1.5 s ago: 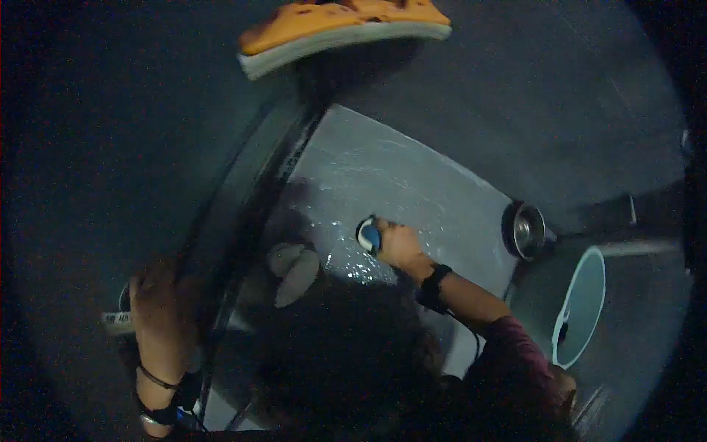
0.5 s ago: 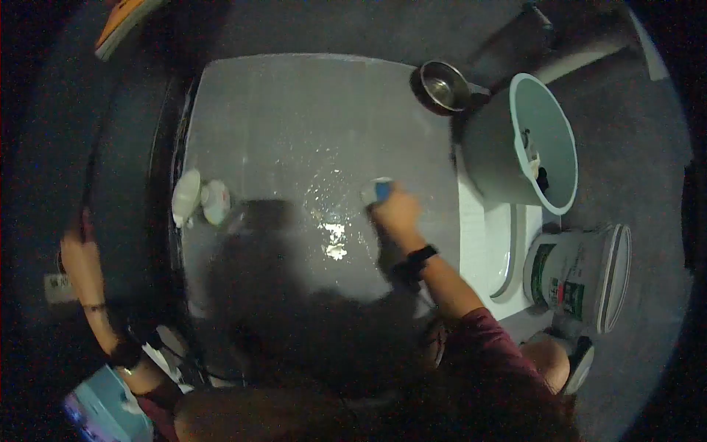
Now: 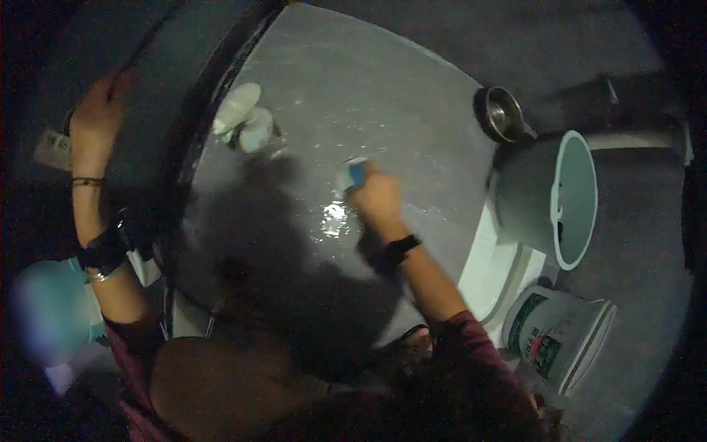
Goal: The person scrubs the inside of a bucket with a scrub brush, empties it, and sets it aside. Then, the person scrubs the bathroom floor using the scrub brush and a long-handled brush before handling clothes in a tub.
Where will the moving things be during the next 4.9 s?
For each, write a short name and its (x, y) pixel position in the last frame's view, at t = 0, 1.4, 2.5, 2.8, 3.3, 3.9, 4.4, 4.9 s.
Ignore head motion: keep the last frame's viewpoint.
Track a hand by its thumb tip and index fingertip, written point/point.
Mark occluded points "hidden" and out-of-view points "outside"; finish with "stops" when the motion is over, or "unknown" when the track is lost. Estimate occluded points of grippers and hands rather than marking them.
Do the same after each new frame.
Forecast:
blue and white scrub brush: (353, 176) (446, 163) (439, 151) stops
long-handled brush with red bristles: hidden hidden (339, 189) (412, 160) (370, 67) (337, 63) (338, 40) (323, 55)
left hand: (123, 77)/(116, 73) (169, 155)/(172, 117) (363, 192)/(353, 173) (391, 149)/(373, 116) (197, 131)/(198, 123) (192, 157)/(193, 150) (207, 152)/(211, 144) (211, 153)/(215, 146)
right hand: (361, 188)/(375, 169) (447, 169)/(458, 152) (317, 281)/(308, 252) (393, 194)/(391, 198) (368, 66)/(364, 53) (337, 78)/(338, 53) (341, 41)/(336, 31) (319, 44)/(319, 35)

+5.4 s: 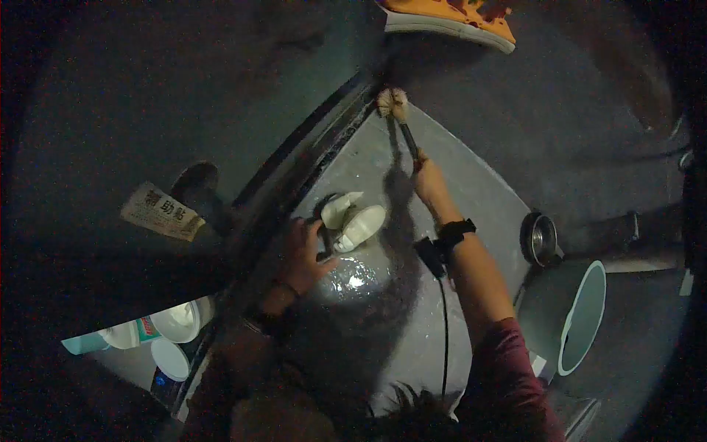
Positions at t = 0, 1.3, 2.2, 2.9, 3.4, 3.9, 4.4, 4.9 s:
long-handled brush with red bristles: (420, 164) (433, 215) (414, 212) (383, 252) (404, 215) (402, 230) (407, 265) (436, 213)
white spray bottle: (357, 229) (364, 281) (370, 307) (383, 343) stops
clear plastic container: (331, 238) (348, 276) (351, 295) (369, 321) (363, 324) stops
small white wipe: (338, 208) (348, 245) (368, 271) (390, 313) stops
left hand: (330, 260)/(318, 220) (338, 298)/(331, 293) (331, 312)/(331, 307) (334, 326)/(341, 324) (290, 286)/(299, 281) (262, 249)/(269, 238) (274, 165)/(272, 153) (275, 163)/(273, 155)
right hand: (414, 173)/(414, 161) (432, 214)/(442, 223) (421, 210)/(428, 214) (386, 255)/(400, 261) (396, 218)/(409, 227) (404, 240)/(414, 234) (435, 292)/(431, 267) (443, 232)/(439, 205)

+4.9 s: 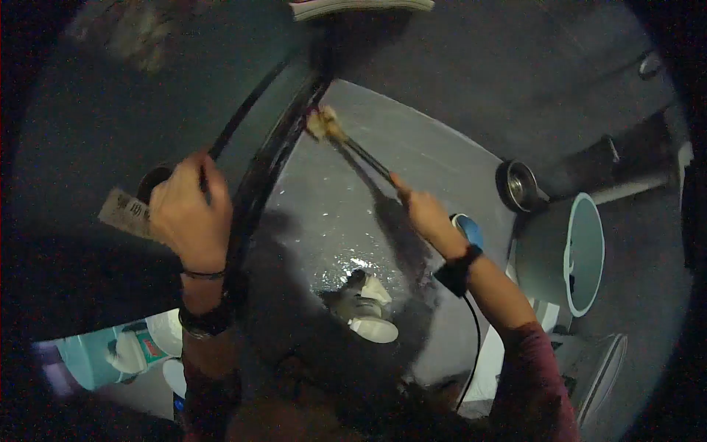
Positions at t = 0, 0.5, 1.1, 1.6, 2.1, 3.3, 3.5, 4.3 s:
long-handled brush with red bristles: (392, 180) (484, 194) (474, 175) (463, 206) (415, 270) (341, 283) (349, 280) (444, 310)
white spray bottle: (368, 320) (368, 320) (368, 320) (368, 320) (368, 320) (372, 323) (368, 333) (333, 312)
small white wipe: (376, 290) (376, 290) (376, 290) (376, 290) (376, 290) (371, 297) (376, 306) (347, 284)
left hand: (206, 158)/(204, 151) (204, 162)/(199, 151) (201, 162)/(195, 153) (200, 161)/(190, 156) (200, 162)/(192, 155) (337, 318)/(334, 308) (337, 321)/(343, 318) (314, 307)/(320, 302)
right hand: (404, 197)/(394, 172) (488, 211)/(485, 193) (478, 190)/(472, 170) (464, 227)/(454, 209) (455, 285)/(445, 262) (385, 273)/(401, 262) (381, 282)/(400, 275) (469, 328)/(479, 328)

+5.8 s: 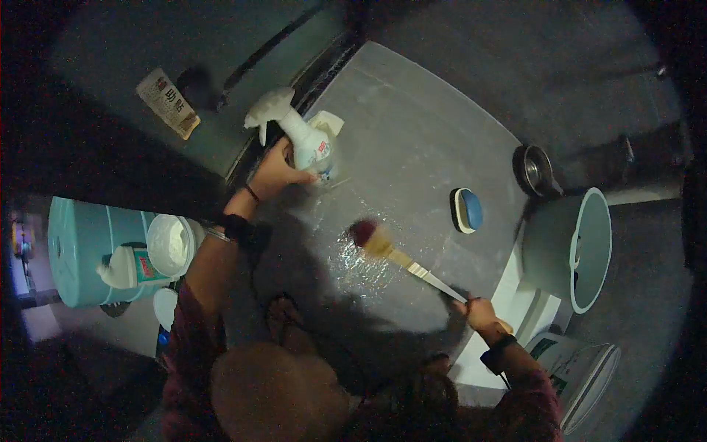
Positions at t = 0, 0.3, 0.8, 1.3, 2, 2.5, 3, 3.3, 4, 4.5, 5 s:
long-handled brush with red bristles: (433, 281) (398, 315) (439, 289) (433, 291) stops
white spray bottle: (300, 135) (311, 132) (313, 139) (380, 207) (447, 162) (460, 196) (458, 200) (424, 204) (446, 174) (445, 167) (445, 167)
clear plastic container: (324, 166) (331, 166) (337, 176) (363, 205) (342, 207) (342, 207) (342, 207) (342, 207) (341, 210) (354, 199) (422, 236)
small white wipe: (326, 123) (335, 119) (349, 127) (378, 172) (337, 173) (337, 295) (377, 333) stops
left hand: (315, 175)/(305, 135) (320, 169)/(315, 132) (319, 185)/(322, 143) (362, 224)/(367, 177) (330, 209)/(323, 171) (333, 270)/(338, 268) (418, 220)/(415, 174) (421, 234)/(414, 179) (329, 205)/(315, 197) (332, 203)/(338, 198) (394, 219)/(390, 212)
right hand: (456, 299)/(467, 299) (438, 321)/(450, 318) (455, 314)/(464, 306) (369, 213)/(379, 181) (454, 156)/(458, 147) (492, 187)/(495, 177) (491, 184)/(488, 174) (437, 183)/(437, 176) (457, 169)/(456, 157) (443, 235)/(453, 211) (439, 249)/(447, 216)

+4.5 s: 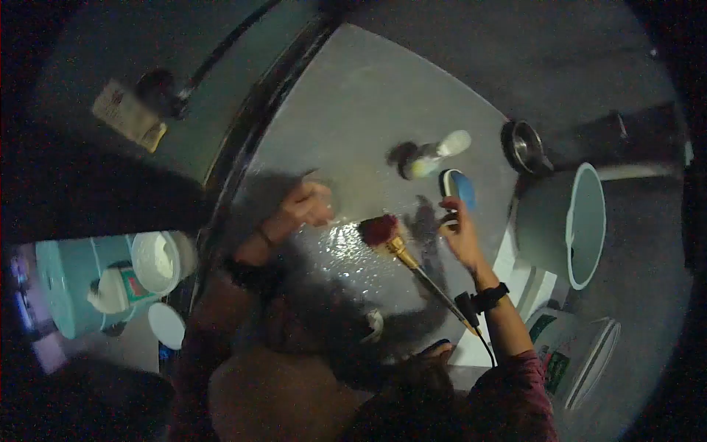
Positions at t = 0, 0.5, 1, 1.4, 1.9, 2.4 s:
clear plastic container: (340, 193) (416, 228) (482, 249) (482, 229) stops
pale green tub with clothes: (564, 224) (564, 224) (564, 224) (564, 224) (568, 218) (546, 213)
left hand: (317, 198)/(324, 192) (384, 212)/(379, 204) (285, 206)/(280, 187) (285, 197)/(286, 179) (345, 168)/(350, 145) (329, 183)/(332, 163)
right hand: (437, 223)/(445, 196) (434, 240)/(440, 204) (498, 243)/(483, 241) (495, 234)/(491, 227) (570, 256)/(568, 255) (534, 277)/(539, 274)

